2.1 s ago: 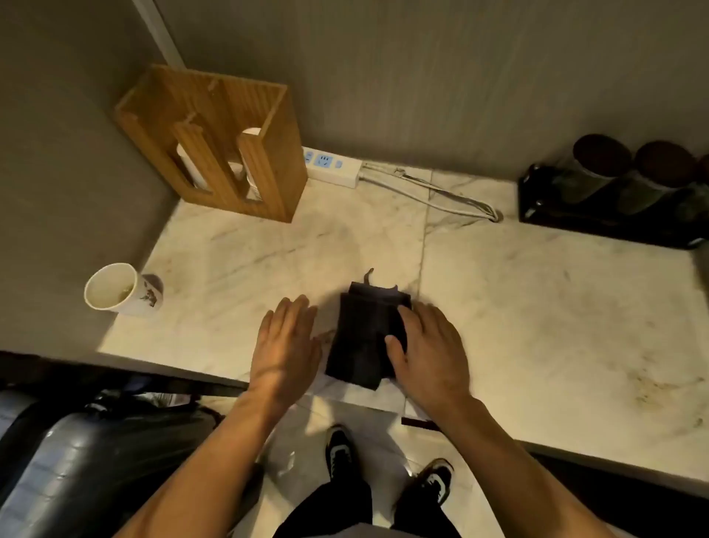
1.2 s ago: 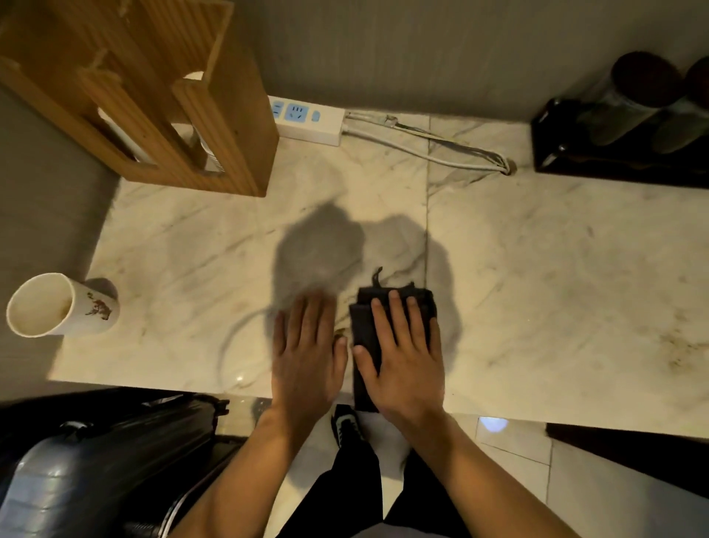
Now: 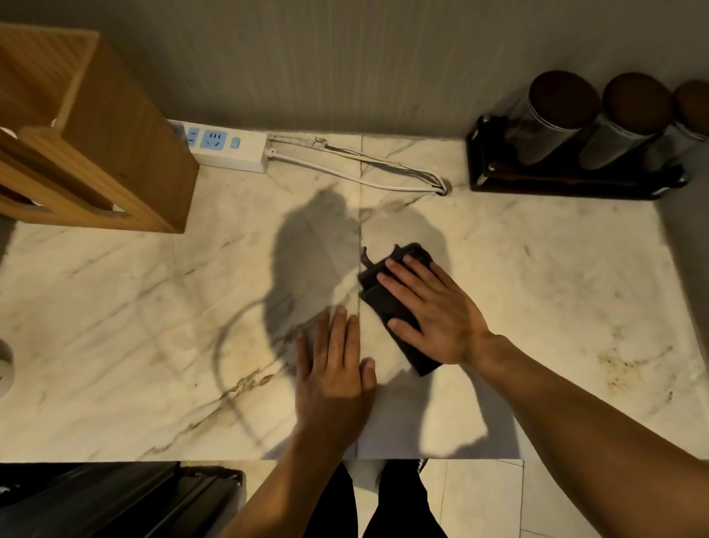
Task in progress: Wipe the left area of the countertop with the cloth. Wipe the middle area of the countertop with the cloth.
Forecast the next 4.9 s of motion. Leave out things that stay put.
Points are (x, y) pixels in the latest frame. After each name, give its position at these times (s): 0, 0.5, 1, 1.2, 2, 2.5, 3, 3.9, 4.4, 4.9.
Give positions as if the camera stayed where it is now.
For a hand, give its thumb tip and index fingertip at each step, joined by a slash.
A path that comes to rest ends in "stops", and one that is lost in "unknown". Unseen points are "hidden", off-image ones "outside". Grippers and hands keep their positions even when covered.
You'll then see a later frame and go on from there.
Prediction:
dark gray cloth: (408, 306) (405, 258) (430, 245) (441, 249) (455, 347) (464, 401) (495, 415) (492, 328) (494, 264) (514, 249)
left hand: (363, 358)/(347, 322) (365, 361)/(347, 322) (366, 361)/(349, 321) (366, 360)/(349, 321) (367, 359)/(347, 319) (368, 363)/(364, 326) (390, 353)/(376, 315) (406, 343)/(388, 305) stops
right hand: (390, 316)/(383, 270) (379, 267)/(386, 222) (400, 238)/(423, 203) (414, 241)/(443, 212) (423, 333)/(456, 302) (426, 388)/(452, 342) (467, 430)/(457, 371) (470, 346)/(457, 295) (465, 267)/(470, 223) (487, 235)/(515, 209)

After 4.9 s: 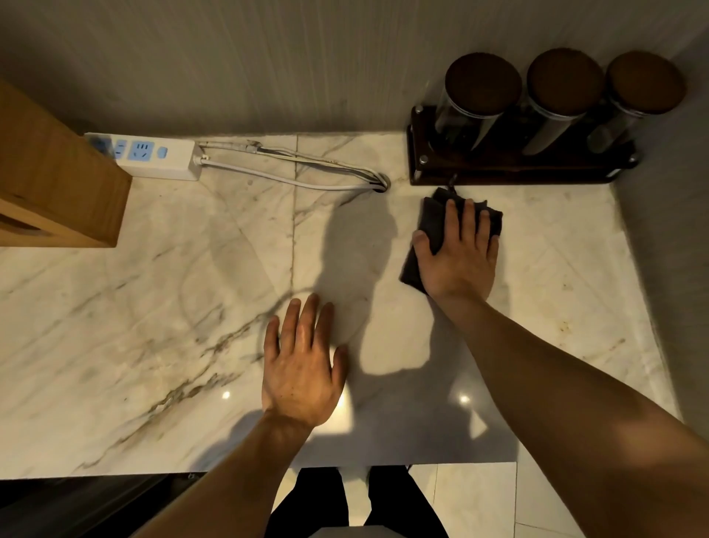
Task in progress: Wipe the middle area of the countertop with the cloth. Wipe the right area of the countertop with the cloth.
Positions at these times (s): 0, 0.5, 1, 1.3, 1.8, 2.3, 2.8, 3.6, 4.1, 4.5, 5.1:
dark gray cloth: (450, 244) (460, 295) (461, 371) (467, 402) (489, 407) (487, 338) (489, 263) (518, 264) (528, 335) (539, 394) (564, 402)
left hand: (338, 348)/(322, 309) (339, 348)/(324, 310) (342, 347)/(324, 309) (344, 355)/(342, 320) (404, 352)/(393, 316) (415, 344)/(399, 304) (418, 344)/(402, 303) (417, 345)/(402, 303) (420, 344)/(402, 302) (421, 345)/(403, 303) (469, 361)/(449, 318)
right hand: (423, 231)/(455, 201) (435, 284)/(474, 257) (434, 355)/(472, 325) (434, 391)/(465, 348) (468, 419)/(463, 361) (468, 348)/(461, 294) (464, 263)/(471, 220) (495, 247)/(537, 228) (494, 317)/(547, 294) (502, 379)/(543, 339) (542, 412)/(536, 355)

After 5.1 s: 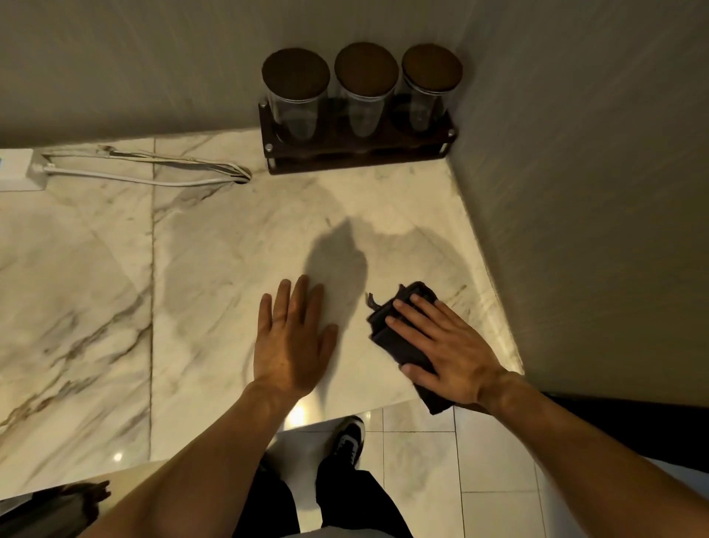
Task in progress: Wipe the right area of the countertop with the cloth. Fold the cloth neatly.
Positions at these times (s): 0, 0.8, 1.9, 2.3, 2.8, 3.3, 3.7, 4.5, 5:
dark gray cloth: (417, 346) (401, 232) (434, 246) (450, 303) (468, 349) (467, 394) (349, 450) outside (71, 467)
left hand: (330, 324)/(315, 290) (331, 326)/(315, 289) (331, 326)/(315, 290) (332, 324)/(316, 285) (296, 344)/(282, 299) (218, 392)/(212, 342) (224, 415)/(218, 364) (84, 480)/(106, 466) outside/(10, 428)
right hand: (401, 360)/(391, 310) (383, 235)/(383, 198) (423, 233)/(452, 214) (441, 289)/(472, 269) (461, 338)/(495, 321) (458, 385)/(486, 367) (344, 436)/(370, 399) (150, 471)/(102, 516) (92, 478)/(109, 423)

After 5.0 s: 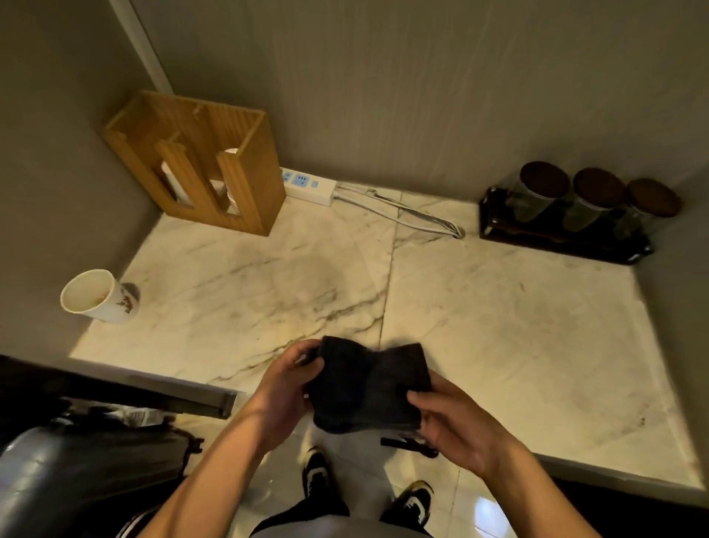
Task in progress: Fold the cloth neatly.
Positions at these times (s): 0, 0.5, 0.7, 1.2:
dark gray cloth: (369, 387) (337, 343) stops
left hand: (326, 362)/(332, 348) (308, 357)/(314, 343) (311, 358)/(312, 351) (309, 356)/(304, 354)
right hand: (398, 398)/(387, 369) (367, 322)/(354, 303) (363, 315)/(352, 302) (362, 307)/(357, 297)

